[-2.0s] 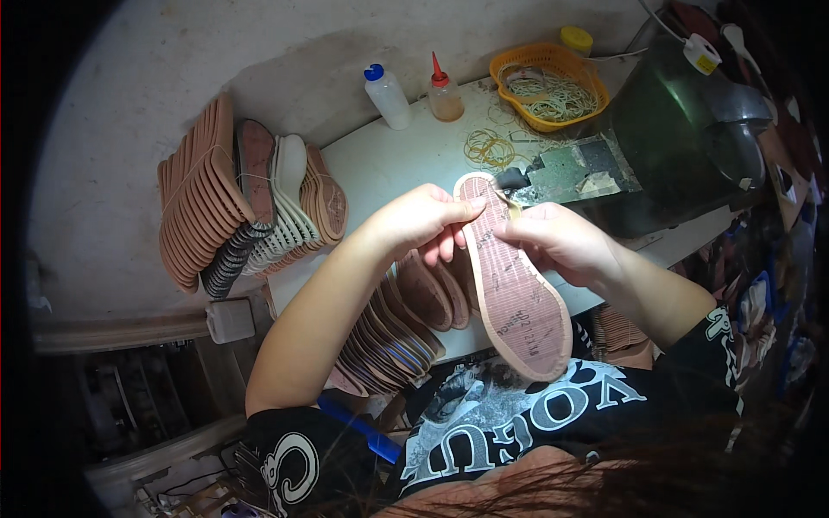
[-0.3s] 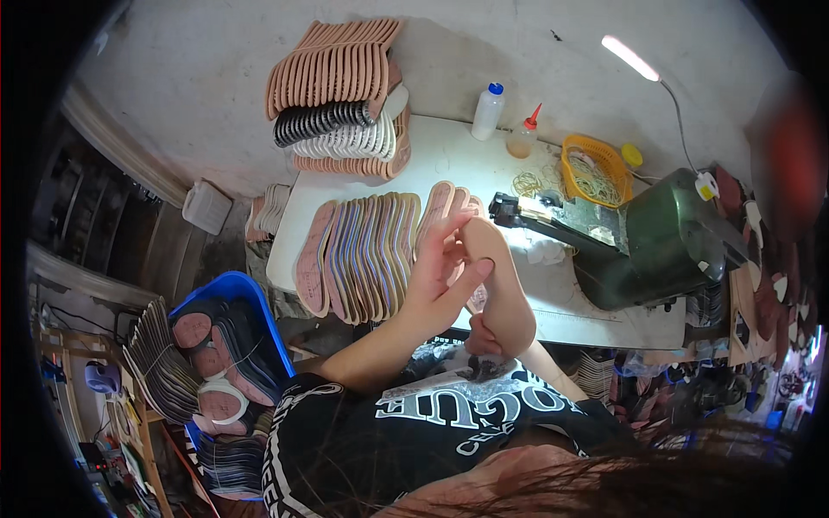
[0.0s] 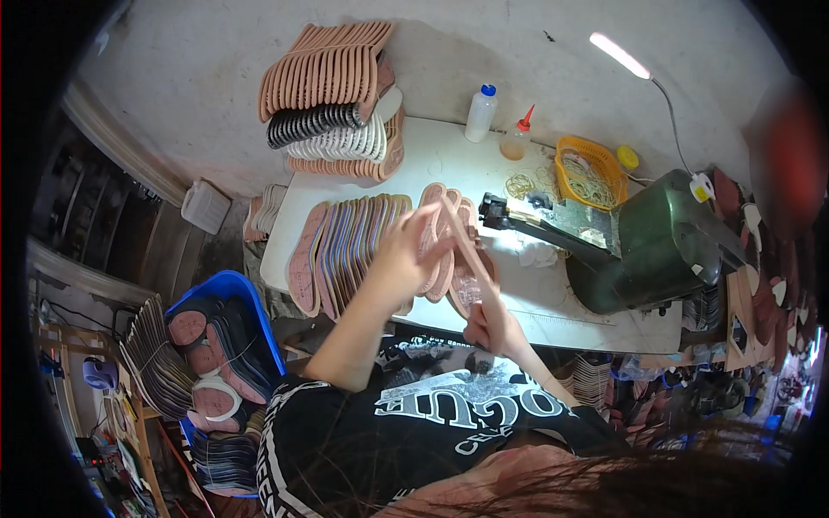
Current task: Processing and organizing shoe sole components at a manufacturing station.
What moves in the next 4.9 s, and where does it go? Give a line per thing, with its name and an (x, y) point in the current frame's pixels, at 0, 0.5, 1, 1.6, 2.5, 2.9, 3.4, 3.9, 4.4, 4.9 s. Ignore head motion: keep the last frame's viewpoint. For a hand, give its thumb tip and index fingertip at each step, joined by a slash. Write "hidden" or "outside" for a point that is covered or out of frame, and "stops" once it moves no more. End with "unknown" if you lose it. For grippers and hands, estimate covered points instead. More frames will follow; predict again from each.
pink insole with tan edging: (469, 253) (441, 261) (445, 237) (452, 234) stops
pink insole with tan edging: hidden hidden hidden hidden (410, 258) (403, 259) (431, 240) (460, 231) (505, 251) (491, 227)
left hand: (445, 244)/(428, 207) (398, 254)/(389, 225) (396, 249)/(393, 238) (415, 262)/(409, 252) (420, 232)/(417, 228) (416, 232)/(414, 226) (410, 198)/(396, 183) (460, 204)/(465, 196) (510, 238)/(511, 220) (507, 236)/(496, 205)
right hand: (488, 304)/(484, 332) (457, 300)/(457, 275) (452, 305)/(447, 274) (634, 278)/(620, 239) (412, 298)/(421, 297) (410, 296)/(416, 301) (457, 279)/(452, 271) (504, 299)/(492, 291) (520, 268)/(483, 264) (491, 264)/(483, 269)

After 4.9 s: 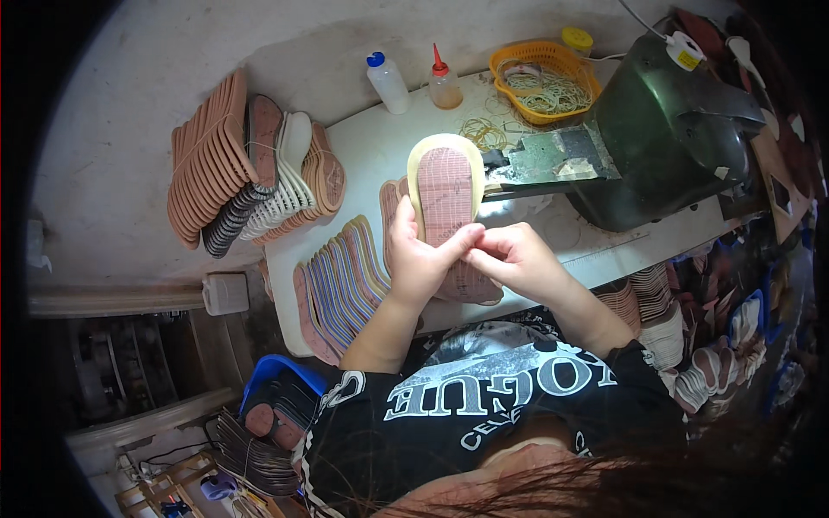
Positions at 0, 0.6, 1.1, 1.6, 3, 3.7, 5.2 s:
pink insole with tan edging: (448, 220) (459, 206) (455, 190) (443, 186) (479, 240) (478, 207) (452, 176)
left hand: (470, 223)/(442, 193) (449, 156)/(442, 152) (440, 134)/(425, 145) (454, 159)/(447, 129) (467, 189)/(441, 226) (455, 174)/(444, 192) (457, 175)/(443, 165)
right hand: (466, 262)/(464, 266) (484, 255)/(472, 262) (482, 245)/(466, 254) (471, 203)/(449, 212) (485, 215)/(473, 221) (495, 282)/(483, 282) (481, 189)/(460, 192)

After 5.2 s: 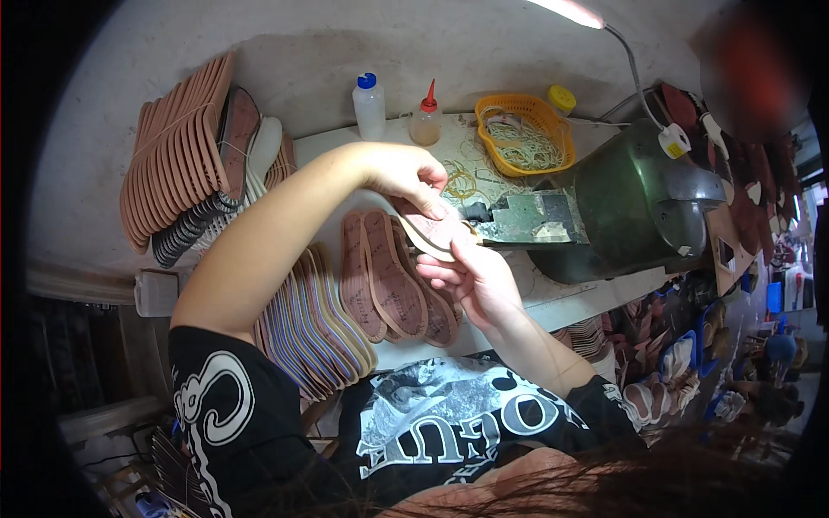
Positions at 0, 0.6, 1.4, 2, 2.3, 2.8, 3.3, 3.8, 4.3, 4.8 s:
pink insole with tan edging: (427, 218) (383, 273) (459, 266) (382, 266) (389, 306) stops
pink insole with tan edging: hidden hidden hidden hidden (347, 311) (343, 278) (379, 302) (398, 258) (426, 285) (421, 269)
left hand: (439, 221)/(423, 207) (437, 235)/(417, 246) (448, 207)/(416, 232) (311, 245)/(312, 246) (340, 305)/(310, 275) (324, 296)/(308, 271) (369, 284)/(374, 263) (414, 269)/(397, 245) (434, 282)/(423, 248) (434, 268)/(416, 242)
right hand: (462, 239)/(436, 237) (463, 233)/(438, 242) (486, 295)/(472, 290) (404, 317)/(402, 281) (363, 327)/(361, 315) (365, 319)/(377, 323) (413, 321)/(403, 333) (406, 303)/(410, 301) (437, 312)/(427, 321) (436, 318)/(435, 326)

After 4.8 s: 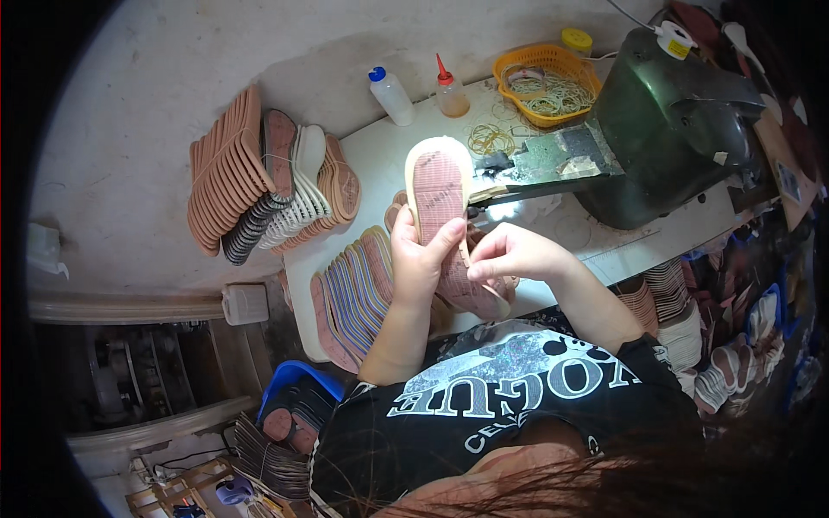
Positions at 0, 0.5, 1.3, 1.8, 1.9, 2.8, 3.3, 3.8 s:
pink insole with tan edging: (449, 227) (417, 224) (465, 205) (467, 194) (464, 190) (440, 188) (427, 195) (415, 222)
left hand: (460, 222)/(442, 202) (384, 190)/(384, 179) (438, 162)/(437, 162) (454, 148)/(458, 153) (452, 147)/(453, 155) (459, 181)/(451, 173) (453, 178)/(431, 183) (445, 185)/(423, 200)
right hand: (471, 271)/(474, 280) (482, 281)/(479, 273) (496, 248)/(482, 241) (486, 246)/(471, 258) (481, 241)/(467, 252) (469, 214)/(454, 222) (476, 199)/(458, 210) (475, 190)/(462, 205)

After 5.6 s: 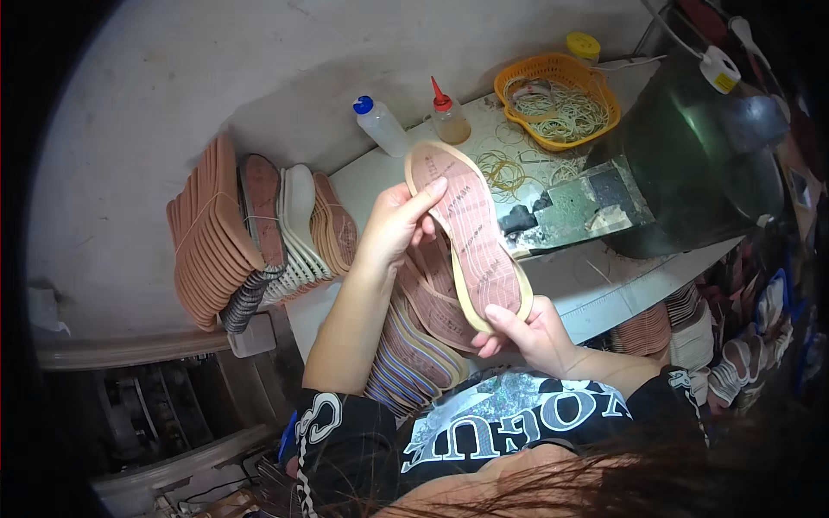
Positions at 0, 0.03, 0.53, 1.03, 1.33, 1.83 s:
pink insole with tan edging: (469, 237) (466, 235) (435, 301) (460, 350) (462, 344) (474, 337)
left hand: (442, 189)/(443, 204) (438, 187)/(443, 197) (447, 296)/(439, 270) (450, 330)/(441, 308) (448, 334)/(439, 309) (475, 333)/(478, 318)
right hand: (492, 315)/(481, 330) (488, 318)/(479, 335) (500, 324)/(504, 317) (508, 349)/(511, 339) (510, 336)/(507, 330) (510, 340)/(512, 320)

